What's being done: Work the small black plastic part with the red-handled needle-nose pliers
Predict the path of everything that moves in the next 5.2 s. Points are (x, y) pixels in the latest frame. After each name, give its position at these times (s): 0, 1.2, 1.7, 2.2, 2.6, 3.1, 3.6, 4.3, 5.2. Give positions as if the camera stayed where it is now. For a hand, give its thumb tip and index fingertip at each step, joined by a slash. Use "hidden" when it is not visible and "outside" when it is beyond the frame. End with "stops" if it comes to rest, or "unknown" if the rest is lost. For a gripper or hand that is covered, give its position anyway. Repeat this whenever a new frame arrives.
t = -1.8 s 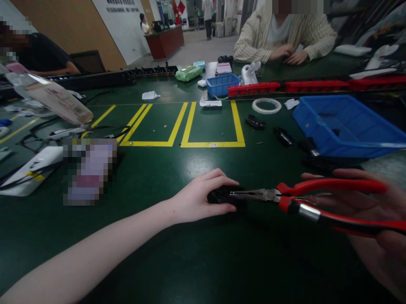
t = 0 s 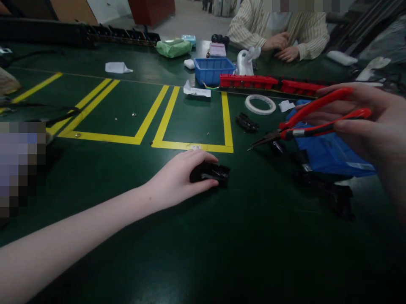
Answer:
red-handled needle-nose pliers: (298, 127) (300, 140) (300, 191) (300, 236) (244, 241) (246, 255) (246, 258) (247, 260) (256, 256)
small black plastic part: (211, 174) (217, 166) (220, 170) (228, 157) (247, 137) (241, 138) stops
small black plastic part: (315, 183) (315, 183) (315, 183) (315, 183) (315, 183) (315, 183) (315, 183) (313, 181) (212, 194)
left hand: (217, 182)/(219, 165) (221, 176)/(223, 153) (221, 181)/(227, 160) (230, 166)/(230, 153) (252, 147)/(258, 127) (294, 179)/(307, 168) (259, 165)/(256, 165) (297, 188)/(303, 185) (205, 198)/(221, 183)
right hand: (321, 124)/(317, 93) (376, 124)/(344, 82) unknown

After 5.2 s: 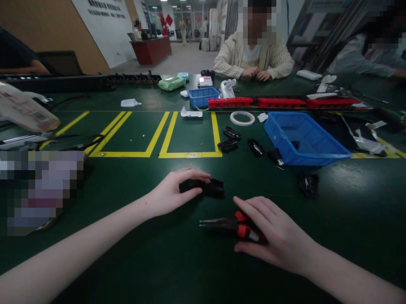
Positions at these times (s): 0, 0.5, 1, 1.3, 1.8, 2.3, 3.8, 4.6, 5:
red-handled needle-nose pliers: (241, 226) (243, 183) (233, 177) (235, 178) (237, 177) (235, 180) (233, 181) (235, 180) (236, 179)
small black plastic part: (206, 186) (204, 197) (209, 192) (211, 195) (216, 192) (215, 192) (216, 190) (215, 187) (216, 186)
left hand: (201, 189)/(212, 177) (198, 207)/(211, 189) (212, 202)/(209, 188) (216, 203)/(215, 190) (221, 201)/(219, 194) (219, 200)/(219, 189) (223, 237)/(238, 236) (217, 197)/(215, 182) (220, 196)/(214, 184)
right hand: (239, 246)/(235, 201) (243, 176)/(235, 172) (229, 188)/(230, 171) (238, 174)/(233, 170) (242, 169)/(235, 171) (238, 172)/(234, 174) (234, 173)/(234, 175) (236, 170)/(236, 175) (237, 170)/(235, 175)

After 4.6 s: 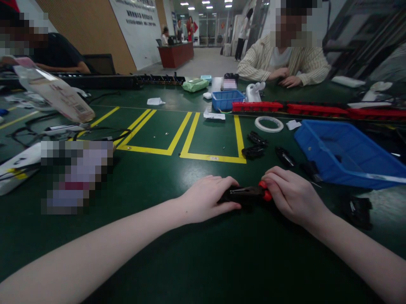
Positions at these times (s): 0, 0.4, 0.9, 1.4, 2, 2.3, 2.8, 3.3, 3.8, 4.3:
red-handled needle-nose pliers: (263, 192) (264, 191) (264, 194) (264, 195) (263, 194) (262, 194) (264, 194) (263, 195) (268, 191) (270, 187)
left hand: (241, 208)/(238, 191) (245, 207)/(237, 193) (249, 214)/(226, 201) (245, 215)/(228, 199) (249, 218)/(228, 200) (248, 216)/(228, 200) (248, 215)/(228, 201) (247, 215)/(229, 200) (248, 212)/(245, 190) (251, 212)/(247, 174)
right hand: (266, 181)/(263, 187) (266, 181)/(262, 186) (266, 184)/(261, 189) (266, 184)/(260, 188) (267, 186)/(259, 188) (266, 185)/(259, 189) (266, 184)/(260, 189) (265, 184)/(260, 189) (272, 179)/(265, 186) (275, 177)/(269, 183)

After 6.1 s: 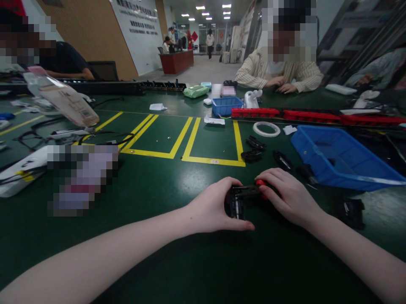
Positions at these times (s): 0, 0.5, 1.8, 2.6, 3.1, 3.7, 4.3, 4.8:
red-handled needle-nose pliers: (262, 189) (267, 192) (284, 209) (279, 208) (277, 207) (295, 210) (277, 209) (277, 208)
left hand: (257, 233)/(245, 189) (256, 232)/(245, 190) (259, 244)/(250, 196) (259, 244)/(258, 188) unknown
right hand: (260, 186)/(256, 183) (269, 204)/(267, 173) (284, 216)/(291, 199) (279, 216)/(284, 200) (280, 215)/(283, 202) (279, 215)/(283, 201) stops

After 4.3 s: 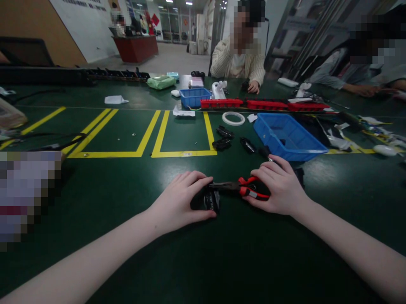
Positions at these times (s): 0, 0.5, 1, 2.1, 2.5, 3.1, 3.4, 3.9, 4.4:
red-handled needle-nose pliers: (246, 187) (245, 187) (246, 187) (247, 190) (246, 190) (245, 189) (247, 189) (251, 189) (256, 188)
left hand: (215, 214)/(215, 180) (214, 212)/(212, 176) (211, 215)/(213, 181) (216, 223)/(213, 187) (219, 225)/(211, 188) (215, 220)/(211, 187) (211, 219)/(214, 183) (206, 213)/(213, 174) (206, 206)/(209, 198)

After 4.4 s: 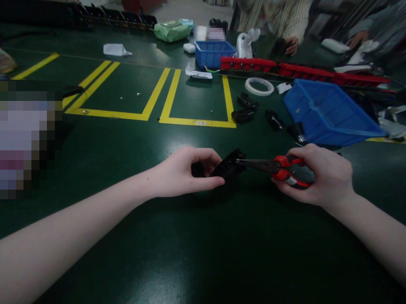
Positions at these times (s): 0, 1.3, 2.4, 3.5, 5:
red-handled needle-nose pliers: (283, 169) (265, 169) (264, 179) (260, 181) (262, 150)
small black plastic part: (228, 168) (217, 174) (221, 181) (218, 182) (215, 180)
left hand: (223, 182)/(226, 174) (223, 197)/(228, 157) (228, 207)/(225, 164) (226, 205)/(219, 164) (224, 208)/(221, 162)
right hand: (275, 176)/(284, 160) (262, 175)/(265, 158) (260, 188)/(261, 173) (259, 190)/(260, 170) (261, 160)/(263, 144)

